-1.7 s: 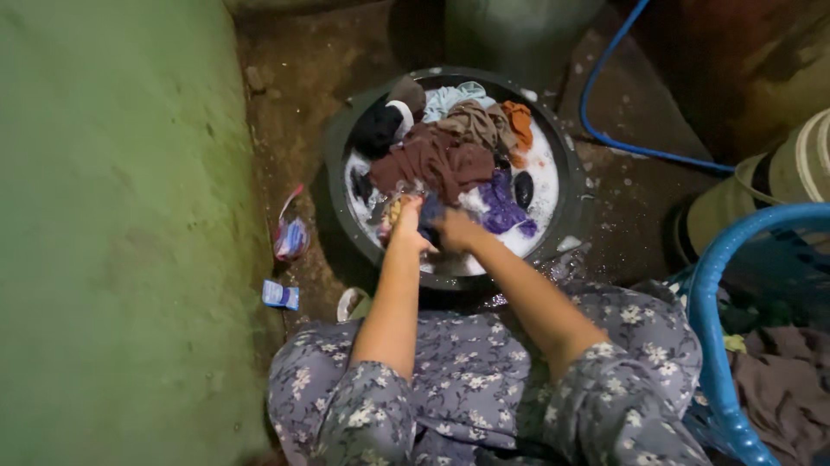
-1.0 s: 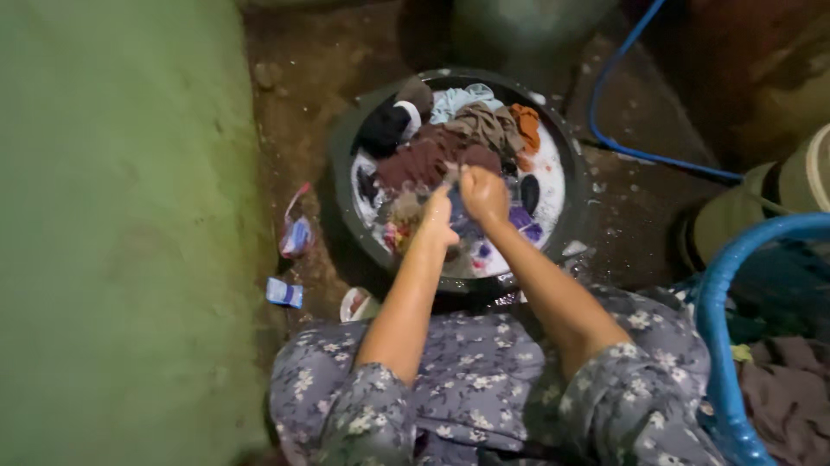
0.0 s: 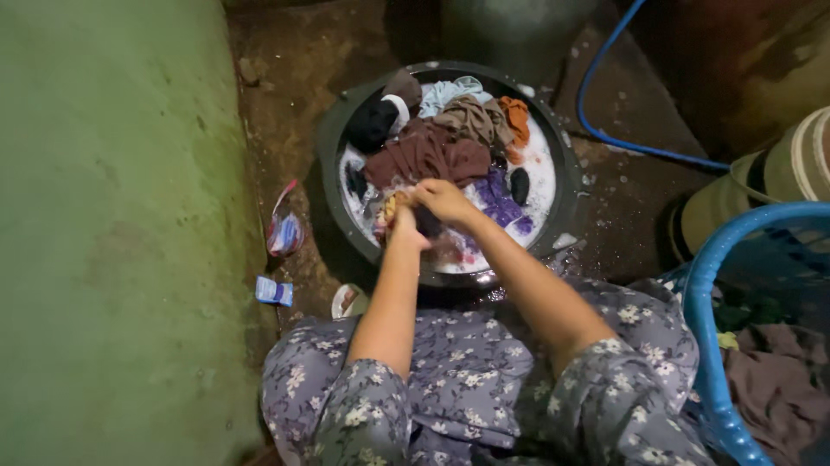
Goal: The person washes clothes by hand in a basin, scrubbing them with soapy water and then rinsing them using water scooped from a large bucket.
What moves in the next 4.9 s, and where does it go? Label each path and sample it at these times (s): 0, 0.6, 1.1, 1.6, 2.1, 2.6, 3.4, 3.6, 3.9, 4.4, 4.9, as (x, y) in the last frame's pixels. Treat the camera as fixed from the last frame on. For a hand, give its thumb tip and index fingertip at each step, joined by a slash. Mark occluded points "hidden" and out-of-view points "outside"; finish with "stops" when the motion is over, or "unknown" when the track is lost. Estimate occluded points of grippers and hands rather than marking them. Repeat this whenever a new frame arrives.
dark navy blue garment: (427, 221) hidden hidden (434, 201) (446, 203) (446, 227) (420, 190) (442, 203) (427, 215) (437, 209) (449, 203)
left hand: (414, 197)/(422, 211) (421, 180)/(433, 191) (395, 173)/(417, 159) (427, 183)/(447, 189) (443, 179)/(455, 188) (432, 232)/(432, 227) (408, 174)/(425, 172) (423, 182)/(440, 185) (411, 190)/(424, 200) (417, 174)/(432, 176) (438, 169)/(452, 177)
right hand: (412, 192)/(414, 202) (421, 184)/(423, 194) (400, 193)/(404, 190) (433, 166)/(437, 181) (458, 167)/(461, 176) (443, 261)/(430, 241) (397, 215)/(397, 220) (448, 155)/(449, 170) (432, 230)/(425, 215) (403, 199)/(406, 203) (453, 153)/(455, 164)

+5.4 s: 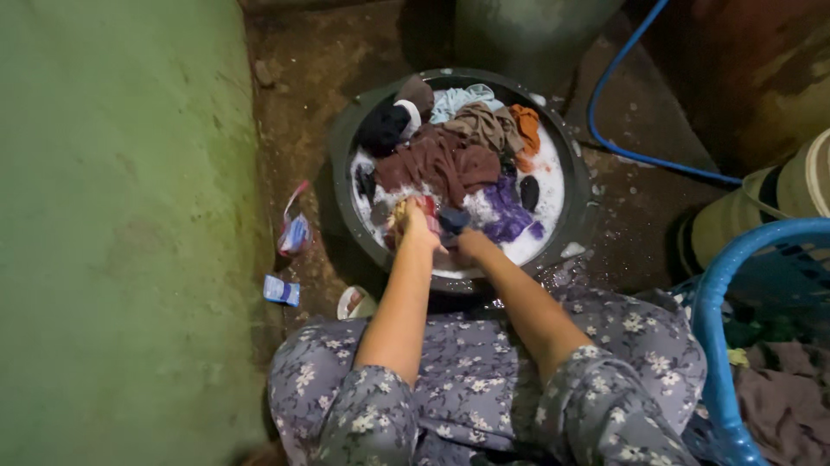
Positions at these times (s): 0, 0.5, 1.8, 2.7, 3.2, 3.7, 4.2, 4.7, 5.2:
dark navy blue garment: (451, 225) (455, 209) (439, 196) (447, 217) (453, 205) (458, 200) (452, 194) (438, 232) (435, 199)
left hand: (416, 193)/(425, 200) (437, 183)/(452, 188) (426, 177)/(440, 184) (422, 196)/(429, 204) (437, 180)/(455, 181) (442, 170)/(460, 176) (459, 187)/(443, 168) (428, 203)/(434, 214) (427, 182)/(441, 188)
right hand: (455, 259)/(445, 245) (446, 173)/(450, 187) (436, 177)/(438, 183) (455, 253)/(447, 240) (455, 159)/(453, 172) (461, 171)/(461, 173) (460, 176)/(454, 168) (428, 212)/(435, 215) (419, 207)/(414, 208)

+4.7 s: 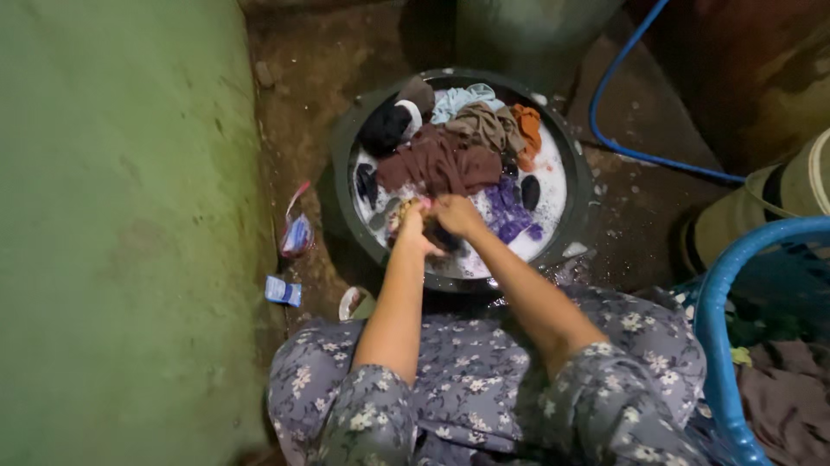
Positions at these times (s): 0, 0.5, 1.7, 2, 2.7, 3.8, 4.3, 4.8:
dark navy blue garment: (440, 232) (437, 199) (457, 207) (452, 214) (441, 229) (441, 216) (444, 192) (445, 199)
left hand: (430, 202)/(436, 214) (430, 182)/(443, 187) (443, 181)/(453, 188) (435, 174)/(448, 181) (424, 197)/(438, 217) (431, 195)/(449, 205) (427, 179)/(446, 180) (439, 176)/(453, 181)
right hand: (430, 211)/(437, 215) (421, 207)/(416, 208) (448, 165)/(444, 172) (434, 187)/(432, 186) (431, 203)/(434, 209) (447, 234)/(446, 228) (419, 213)/(423, 213) (452, 168)/(454, 182)

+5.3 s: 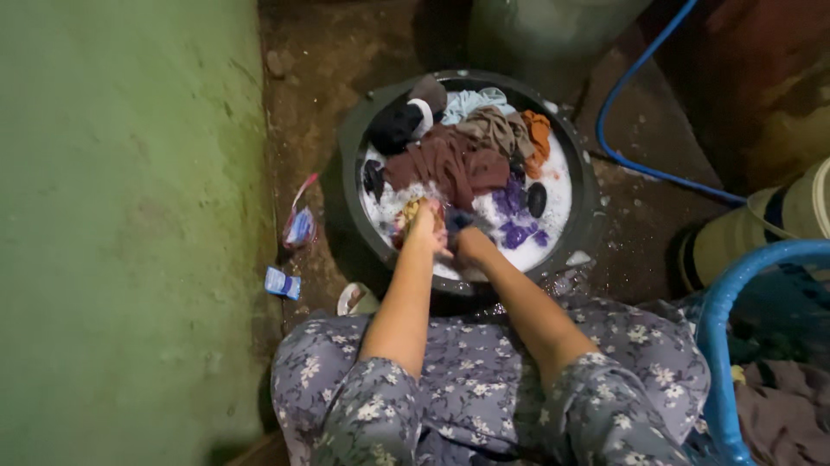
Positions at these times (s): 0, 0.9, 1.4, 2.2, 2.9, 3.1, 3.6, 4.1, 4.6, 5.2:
dark navy blue garment: (455, 225) (473, 215) (452, 230) (464, 215) (461, 234) (463, 253) (459, 217) (463, 208) (450, 226) (426, 195)
left hand: (432, 198)/(446, 213) (449, 187)/(462, 195) (437, 199)/(445, 205) (454, 183)/(463, 191) (452, 184)/(433, 172) (441, 189)/(445, 198) (439, 177)/(460, 171) (453, 182)/(468, 186) (437, 193)/(450, 206) (437, 188)/(449, 192)
right hand: (454, 248)/(448, 242) (481, 173)/(480, 175) (448, 220)/(450, 221) (471, 193)/(470, 195) (460, 258)/(456, 229) (468, 274)/(466, 260) (447, 182)/(445, 203) (479, 170)/(480, 180) (437, 211)/(444, 205) (433, 208)/(427, 203)

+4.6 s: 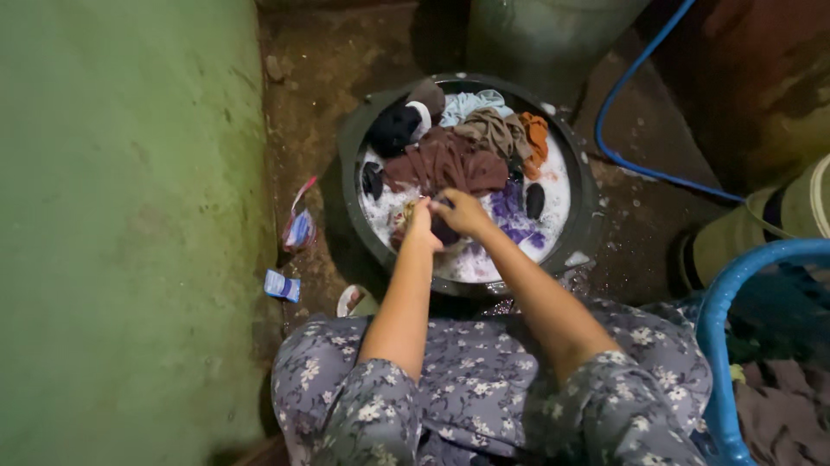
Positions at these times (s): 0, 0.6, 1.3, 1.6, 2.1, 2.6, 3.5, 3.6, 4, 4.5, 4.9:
dark navy blue garment: (444, 224) (420, 193) (442, 231) (441, 199) (452, 201) (456, 215) (457, 215) (455, 209) (447, 231) (445, 199) (458, 196)
left hand: (430, 192)/(444, 205) (430, 186)/(443, 190) (434, 200)/(444, 208) (441, 185)/(453, 191) (444, 178)/(457, 185) (448, 169)/(461, 178) (442, 188)/(456, 192) (443, 189)/(458, 193) (429, 199)/(433, 211) (442, 185)/(455, 189) (448, 177)/(456, 185)
right hand: (430, 209)/(438, 203) (426, 205)/(420, 200) (439, 216)/(440, 214) (445, 180)/(446, 194) (470, 174)/(468, 179) (457, 201)/(445, 163) (469, 172)/(471, 184) (470, 178)/(474, 187) (439, 226)/(440, 225) (421, 217)/(424, 223) (465, 154)/(470, 177)

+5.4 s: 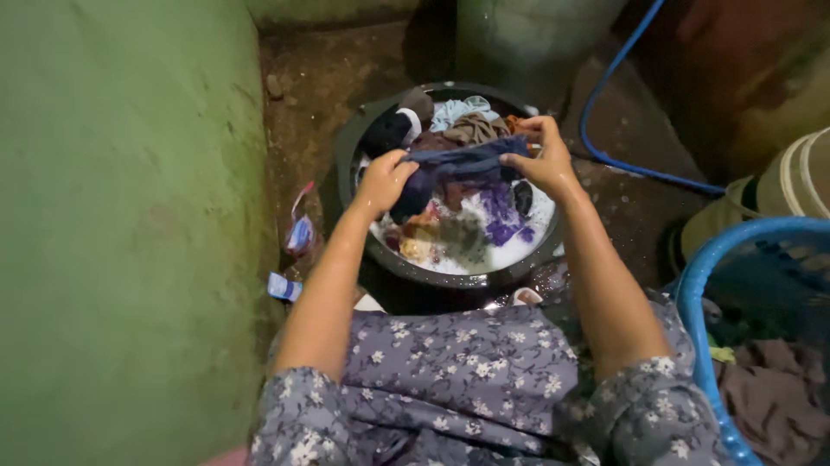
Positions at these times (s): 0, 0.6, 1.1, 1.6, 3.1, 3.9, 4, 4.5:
dark navy blue garment: (451, 166) (415, 199) (454, 203) (456, 216) (427, 209) (441, 212) (437, 223) (423, 221)
left hand: (412, 169)/(411, 167) (399, 153)/(422, 146) (401, 188)/(378, 165) (435, 161)/(435, 167) (416, 188)/(431, 192) (420, 198)/(439, 211) (418, 200)/(436, 215) (409, 188)/(426, 194)
right hand: (502, 166)/(520, 132) (447, 189)/(435, 182) (497, 158)/(459, 152) (469, 175)/(468, 177) (401, 226)/(410, 235) (452, 189)/(465, 194) (439, 212)/(455, 206) (410, 224)/(406, 235)

